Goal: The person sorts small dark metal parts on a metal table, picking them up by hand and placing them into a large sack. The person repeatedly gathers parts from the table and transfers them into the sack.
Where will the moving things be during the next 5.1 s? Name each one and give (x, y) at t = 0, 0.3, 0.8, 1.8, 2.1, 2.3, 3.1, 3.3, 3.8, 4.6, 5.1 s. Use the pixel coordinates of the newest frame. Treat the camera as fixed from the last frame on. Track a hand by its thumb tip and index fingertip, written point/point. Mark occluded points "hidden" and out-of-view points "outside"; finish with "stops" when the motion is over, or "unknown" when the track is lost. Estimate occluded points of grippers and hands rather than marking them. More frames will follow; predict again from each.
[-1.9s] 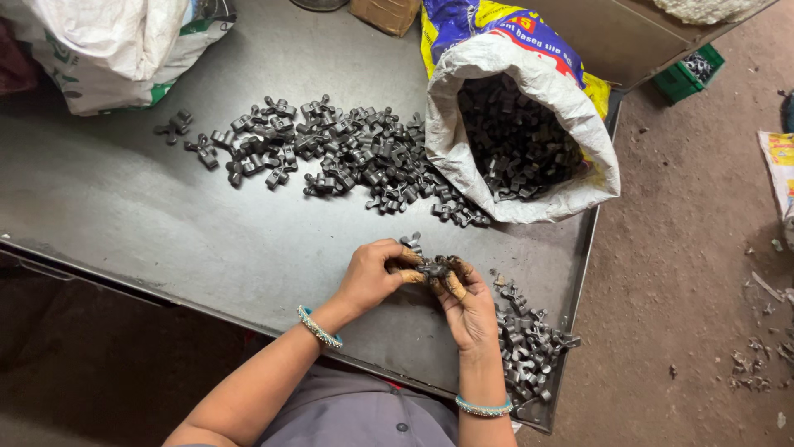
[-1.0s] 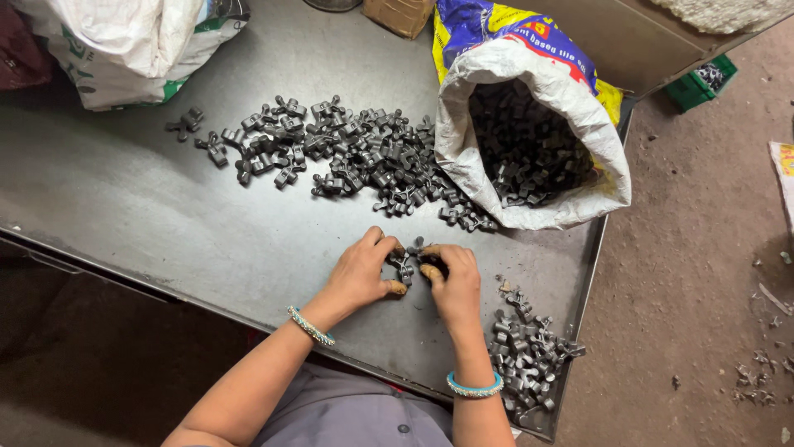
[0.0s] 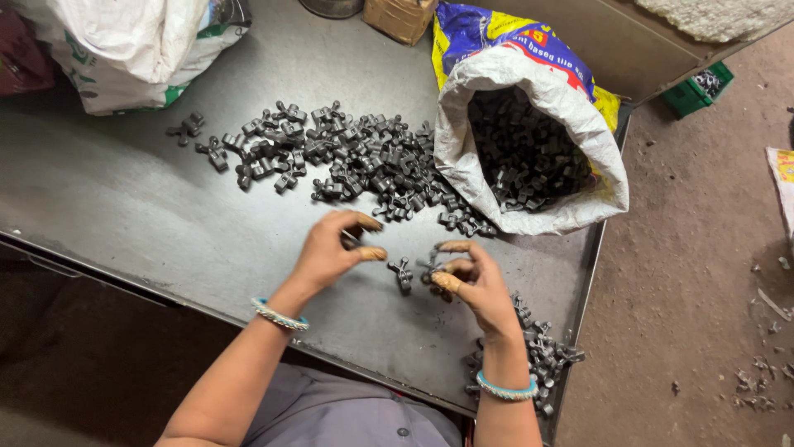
dark metal part: (432, 271) (437, 276) (439, 280) (436, 281) (430, 296) (470, 241) hidden hidden hidden hidden hidden
bunch of dark metal parts: (256, 155) (256, 155) (258, 152) (347, 239) (368, 251) (377, 256) (402, 256) (402, 256) (401, 256) hidden hidden
handful of dark metal parts: hidden hidden hidden hidden hidden hidden hidden hidden (417, 292) (430, 296) (434, 297)
left hand: (394, 253)/(386, 221) (294, 202)/(269, 115) (254, 191)/(258, 107) (359, 280)/(329, 197) (382, 287)/(348, 209) (392, 299)/(359, 220) (417, 289)/(399, 244) (405, 284)/(396, 250) (388, 265)/(384, 242) (421, 304)/(424, 285) (425, 300)/(425, 267)
right hand: (437, 279)/(441, 251) (444, 287)/(443, 269) (443, 293)/(444, 272) (438, 285)/(451, 270) (441, 292)/(438, 277) (461, 247)/(472, 224) (446, 287)/(453, 271) (449, 284)/(446, 273) (408, 308)/(422, 271) (444, 300)/(449, 280) (450, 287)/(440, 281)

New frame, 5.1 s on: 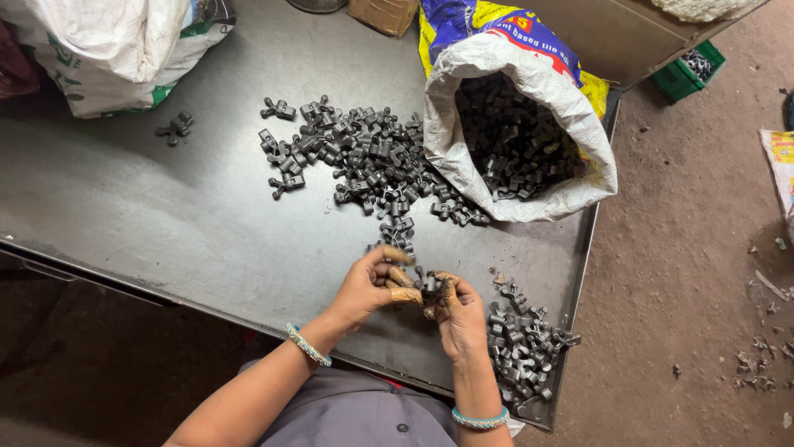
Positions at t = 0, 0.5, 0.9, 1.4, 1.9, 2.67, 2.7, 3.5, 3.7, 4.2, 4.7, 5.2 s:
handful of dark metal parts: (431, 287) (423, 287) (591, 397) hidden hidden hidden hidden hidden hidden hidden hidden hidden
handful of dark metal parts: hidden hidden (395, 271) (395, 271) (414, 279) (461, 245) (477, 213) hidden hidden hidden hidden hidden
handful of dark metal parts: hidden hidden hidden hidden hidden (401, 250) (401, 250) (431, 267) (429, 271) hidden hidden hidden
handful of dark metal parts: hidden hidden hidden hidden hidden hidden hidden (399, 252) (399, 252) (411, 256) (442, 271) (437, 280)
dark metal part: hidden hidden hidden hidden hidden hidden hidden (398, 226) (398, 226) (398, 226) (414, 233) (415, 235)
left hand: (421, 289)/(420, 257) (424, 285)/(424, 265) (385, 269)/(387, 237) (377, 251)/(378, 231) (403, 277)/(410, 242) (388, 275)/(377, 238) (384, 270)/(374, 232) (390, 273)/(386, 245) (386, 269)/(383, 233) (383, 281)/(374, 225) (414, 288)/(420, 228) (430, 271)/(433, 254)
right hand: (446, 277)/(436, 271) (456, 275)/(437, 279) (595, 377)/(606, 382) (460, 317)/(479, 303) (420, 290)/(434, 277) (453, 246)/(454, 242) (466, 229)/(467, 231) (440, 277)/(444, 263) (444, 269)/(439, 259) (411, 269)/(411, 249) (447, 284)/(457, 268) (451, 283)/(441, 267)

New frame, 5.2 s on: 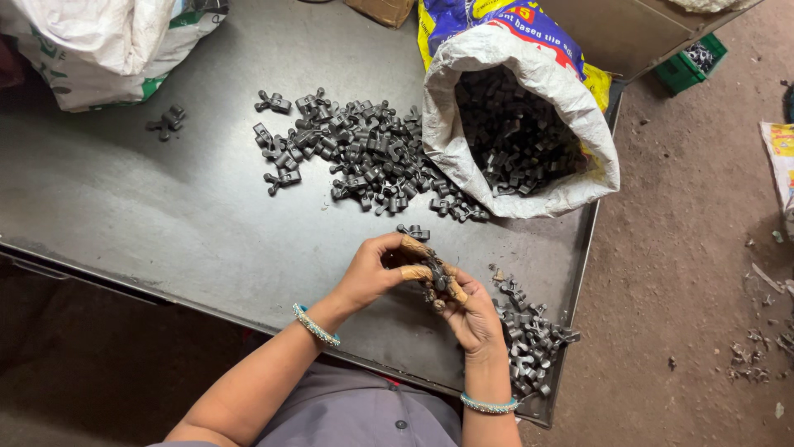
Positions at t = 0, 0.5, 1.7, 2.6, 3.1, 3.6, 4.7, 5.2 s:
dark metal part: (414, 232) (414, 232) (416, 248) (413, 270) hidden hidden hidden hidden
handful of dark metal parts: hidden hidden (392, 277) (392, 277) (396, 281) (426, 277) hidden hidden
bunch of dark metal parts: hidden hidden (279, 161) (279, 161) (279, 161) (279, 161) (365, 242) (378, 251)
left hand: (429, 269)/(432, 251) (414, 275)/(415, 263) (400, 246)/(396, 206) (404, 249)/(396, 228) (255, 148)/(171, 57) (268, 166)/(212, 92) (371, 259)/(341, 185) (386, 275)/(362, 217)
right hand: (450, 281)/(439, 264) (432, 286)/(443, 263) (419, 257)/(432, 239) (426, 264)/(417, 258) (393, 296)/(396, 262) (438, 271)/(434, 259) (405, 218)/(413, 189) (414, 269)/(422, 249)

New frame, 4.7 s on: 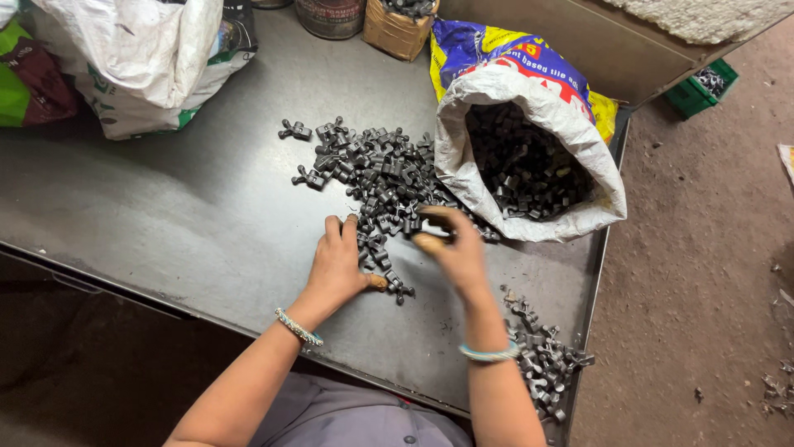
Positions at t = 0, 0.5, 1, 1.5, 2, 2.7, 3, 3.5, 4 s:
bunch of dark metal parts: (378, 261) (390, 270) (408, 277) (411, 271) (411, 271) (411, 271) (411, 271) (411, 271) hidden
handful of dark metal parts: hidden (434, 281) (444, 292) (439, 298) (447, 297) (610, 426) hidden hidden hidden
handful of dark metal parts: hidden hidden hidden hidden hidden hidden hidden (421, 267) (445, 291)
left hand: (384, 279)/(355, 207) (398, 294)/(375, 237) (423, 303)/(421, 264) (435, 299)/(438, 271) (439, 306)/(440, 277) (401, 280)/(397, 252) (390, 278)/(386, 250) (390, 276)/(387, 249) (436, 293)/(438, 244)
right hand: (417, 239)/(424, 210) (426, 288)/(433, 269) (446, 308)/(460, 287) (452, 314)/(459, 290) (462, 305)/(466, 279) (626, 441)/(638, 433) (625, 445)/(645, 445) (413, 274)/(431, 254) (450, 309)/(462, 281)

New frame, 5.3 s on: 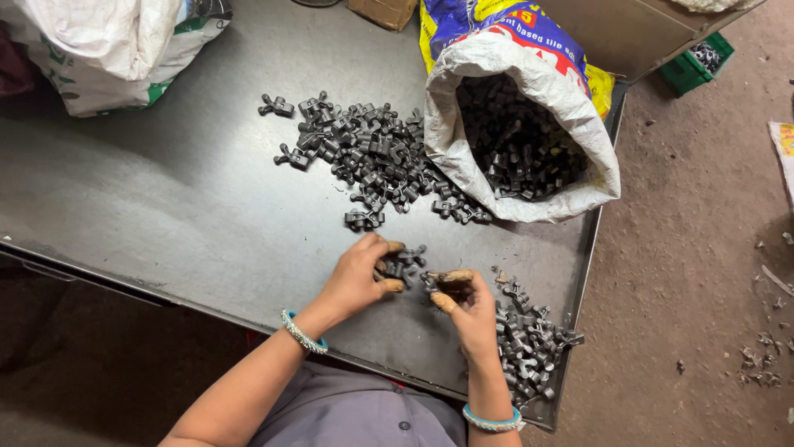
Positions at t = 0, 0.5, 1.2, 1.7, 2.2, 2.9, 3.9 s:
handful of dark metal parts: (432, 283) (444, 294) (477, 211) hidden hidden hidden hidden
handful of dark metal parts: (403, 264) (407, 265) (412, 265) (449, 266) (438, 276) hidden hidden
handful of dark metal parts: (362, 220) (362, 220) (362, 220) (362, 220) (362, 220) (361, 220) (433, 269)
left hand: (402, 286)/(403, 246) (433, 301)/(431, 281) (393, 277)/(387, 250) (400, 288)/(398, 263) (423, 280)/(420, 264) (368, 247)/(358, 205) (421, 284)/(410, 267)
right hand: (432, 296)/(444, 279) (447, 304)/(446, 281) (460, 232)/(489, 200) (442, 278)/(454, 260) (453, 277)/(453, 259) (416, 261)/(432, 233) (454, 271)/(449, 261)

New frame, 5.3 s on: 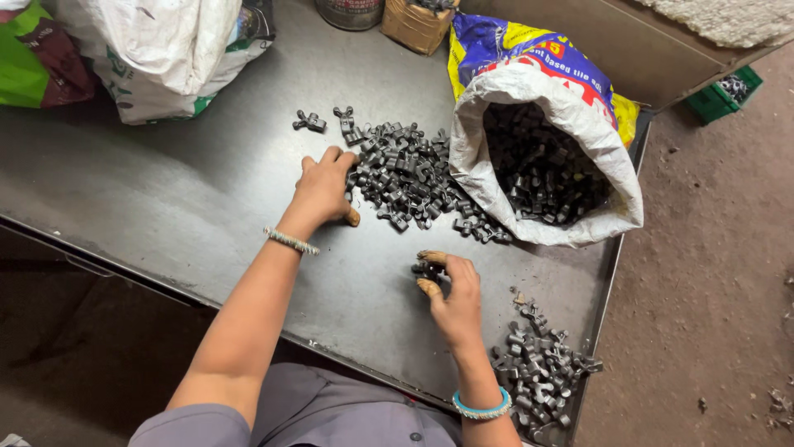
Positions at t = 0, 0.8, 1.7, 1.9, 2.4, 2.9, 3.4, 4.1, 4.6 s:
handful of dark metal parts: (429, 269) (451, 283) hidden hidden hidden hidden hidden hidden hidden
bunch of dark metal parts: (351, 184) (360, 235) (361, 233) (371, 248) (416, 280) (411, 271) (417, 282) (416, 276) (409, 282)
dark metal part: hidden hidden (427, 271) (431, 275) (450, 294) hidden hidden hidden hidden
handful of dark metal parts: hidden hidden hidden hidden hidden (435, 271) (452, 275) (452, 294) hidden
left hand: (355, 223)/(357, 161) (432, 291)/(431, 273) (366, 267)/(361, 202) (374, 283)/(373, 228) (422, 311)/(419, 258) (405, 309)/(395, 247) (422, 311)/(415, 257) (414, 309)/(424, 276) (403, 278)/(399, 262)
right hand: (422, 283)/(429, 260) (467, 295)/(470, 274) (427, 289)/(444, 263) (433, 289)/(448, 275) (468, 302)/(467, 288) (419, 282)/(439, 258) (451, 283)/(467, 264) (465, 291)/(457, 280) (424, 272)/(432, 256)

